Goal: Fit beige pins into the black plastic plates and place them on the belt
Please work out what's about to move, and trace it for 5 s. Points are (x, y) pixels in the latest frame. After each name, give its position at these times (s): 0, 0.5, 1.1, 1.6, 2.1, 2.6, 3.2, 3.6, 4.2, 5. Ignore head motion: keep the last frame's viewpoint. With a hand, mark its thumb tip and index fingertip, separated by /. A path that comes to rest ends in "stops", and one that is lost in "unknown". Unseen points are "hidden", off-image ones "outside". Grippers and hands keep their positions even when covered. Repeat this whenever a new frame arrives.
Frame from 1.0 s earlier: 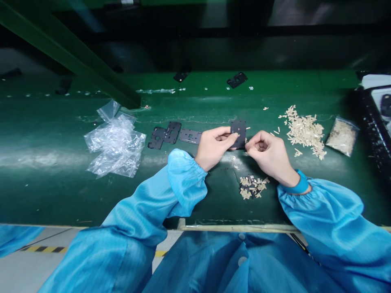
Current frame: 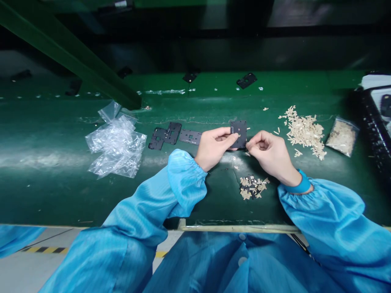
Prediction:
black plastic plate: (238, 134) (246, 133) (253, 130) (249, 129) (254, 131) (254, 131) (262, 133) (251, 134) (250, 132) (276, 63)
left hand: (242, 135)/(240, 133) (241, 135)/(240, 134) (242, 135)/(238, 135) (240, 134)/(230, 131) (242, 135)/(228, 134) (242, 135)/(229, 135) (245, 138)/(229, 137) (242, 136)/(227, 137) (243, 136)/(227, 138) (229, 112)/(227, 116)
right hand: (246, 148)/(250, 148) (248, 146)/(253, 149) (251, 142)/(253, 150) (259, 133)/(255, 139) (255, 137)/(259, 145) (254, 139)/(258, 149) (258, 137)/(259, 143) (256, 137)/(256, 140) (253, 138)/(253, 141) (259, 110)/(259, 111)

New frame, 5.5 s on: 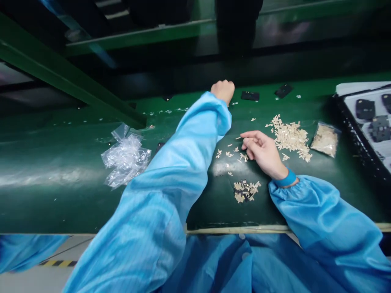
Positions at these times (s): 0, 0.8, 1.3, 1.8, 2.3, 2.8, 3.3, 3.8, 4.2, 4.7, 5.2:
black plastic plate: (216, 125) (217, 157) (226, 166) (225, 167) (216, 153) (214, 153) (216, 154) (216, 153) (215, 152) (214, 154) (215, 157)
small beige and black pin: hidden hidden (241, 165) (240, 161) (235, 155) (233, 160) (234, 159) (235, 155) (233, 156) (245, 149) (235, 161)
left hand: (228, 95)/(230, 94) (226, 149)/(219, 146) (240, 171)/(237, 158) (235, 167)/(238, 158) (235, 155)/(227, 147) (232, 157)/(226, 149) (231, 158)/(228, 151) (232, 158)/(228, 149) (233, 157)/(228, 149) (232, 157)/(226, 147) (235, 165)/(230, 153)
right hand: (243, 140)/(242, 139) (244, 179)/(245, 180) (244, 174)/(246, 174) (239, 159)/(244, 171) (235, 156)/(239, 160) (233, 160)/(239, 162) (233, 160)/(239, 161) (236, 157)/(242, 158) (238, 159)/(237, 157) (249, 147)/(248, 151) (236, 163)/(240, 169)

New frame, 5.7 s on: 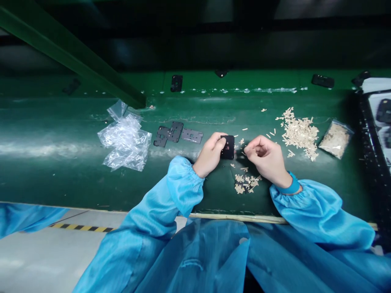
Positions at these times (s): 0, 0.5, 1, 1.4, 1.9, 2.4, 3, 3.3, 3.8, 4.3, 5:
left hand: (227, 139)/(228, 139) (228, 143)/(225, 138) (228, 143)/(225, 139) (228, 142)/(225, 138) (230, 142)/(228, 137) (232, 141)/(229, 137) (230, 139)/(227, 136) (231, 140)/(226, 136) (234, 141)/(229, 139) (233, 140)/(228, 140) (226, 135)/(218, 136)
right hand: (243, 152)/(249, 151) (241, 155)/(247, 156) (241, 156)/(246, 157) (242, 156)/(246, 156) (241, 156)/(245, 155) (241, 156)/(246, 155) (241, 153)/(247, 156) (241, 156)/(246, 160) (244, 152)/(246, 158) (245, 153)/(246, 154) (244, 145)/(245, 153)

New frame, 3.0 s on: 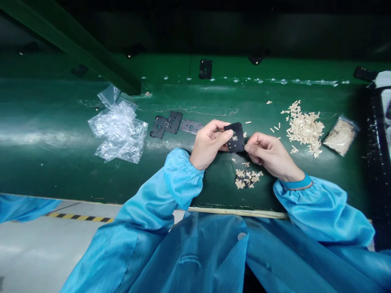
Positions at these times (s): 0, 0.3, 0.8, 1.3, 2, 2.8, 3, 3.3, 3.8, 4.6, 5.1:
black plastic plate: (205, 69) (205, 69) (205, 69) (205, 69) (205, 69) (205, 69) (205, 69) (205, 69) (205, 69) (240, 74) (252, 75)
left hand: (234, 131)/(230, 128) (234, 132)/(228, 129) (238, 134)/(232, 132) (237, 133)/(230, 133) (229, 127)/(220, 128) (231, 129)/(223, 131) (234, 130)/(225, 132) (232, 129)/(224, 132) (231, 129)/(222, 131) (261, 84)/(254, 71) (237, 84)/(242, 80)
right hand: (244, 147)/(249, 150) (244, 150)/(249, 154) (249, 145)/(249, 152) (250, 147)/(249, 149) (248, 139)/(249, 147) (251, 138)/(249, 145) (250, 140)/(250, 146) (248, 142)/(246, 145) (246, 141)/(248, 143) (275, 108)/(274, 103) (250, 156)/(250, 157)

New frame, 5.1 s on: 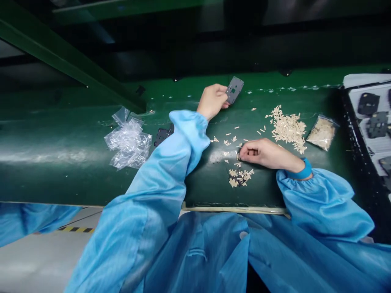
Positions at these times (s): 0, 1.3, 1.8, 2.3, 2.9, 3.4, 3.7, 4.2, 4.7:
black plastic plate: (234, 90) (224, 144) (219, 136) (219, 136) (220, 137) (221, 137) (220, 138) stops
small beige and black pin: (239, 153) (237, 155) (233, 142) (233, 144) (234, 144) stops
left hand: (224, 97)/(228, 93) (230, 146)/(229, 143) (233, 141)/(225, 139) (231, 143)/(224, 138) (230, 142)/(223, 140) (230, 145)/(225, 139) (234, 143)/(226, 140) (232, 144)/(226, 142) (233, 147)/(223, 134)
right hand: (240, 157)/(241, 158) (239, 161)/(239, 162) (234, 141)/(234, 144) (231, 146)/(235, 147) (233, 146)/(237, 145) (236, 144)/(239, 144) (235, 144)/(237, 144) (236, 146)/(234, 147) (237, 142)/(239, 145)

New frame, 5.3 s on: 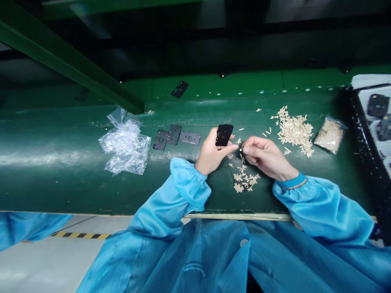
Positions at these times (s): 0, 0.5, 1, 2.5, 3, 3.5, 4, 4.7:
black plastic plate: (224, 135) (231, 141) (230, 141) (232, 140) (231, 140) (231, 141) (232, 141) (228, 139)
left hand: (238, 145)/(228, 134) (233, 141)/(230, 140) (233, 141)/(229, 139) (233, 140)/(231, 139) stops
right hand: (242, 149)/(247, 152) (242, 150)/(248, 155) (241, 151)/(247, 156) (239, 149)/(246, 152) (237, 148)/(246, 151) (240, 149)/(247, 154) (243, 147)/(246, 153) (245, 140)/(246, 149)

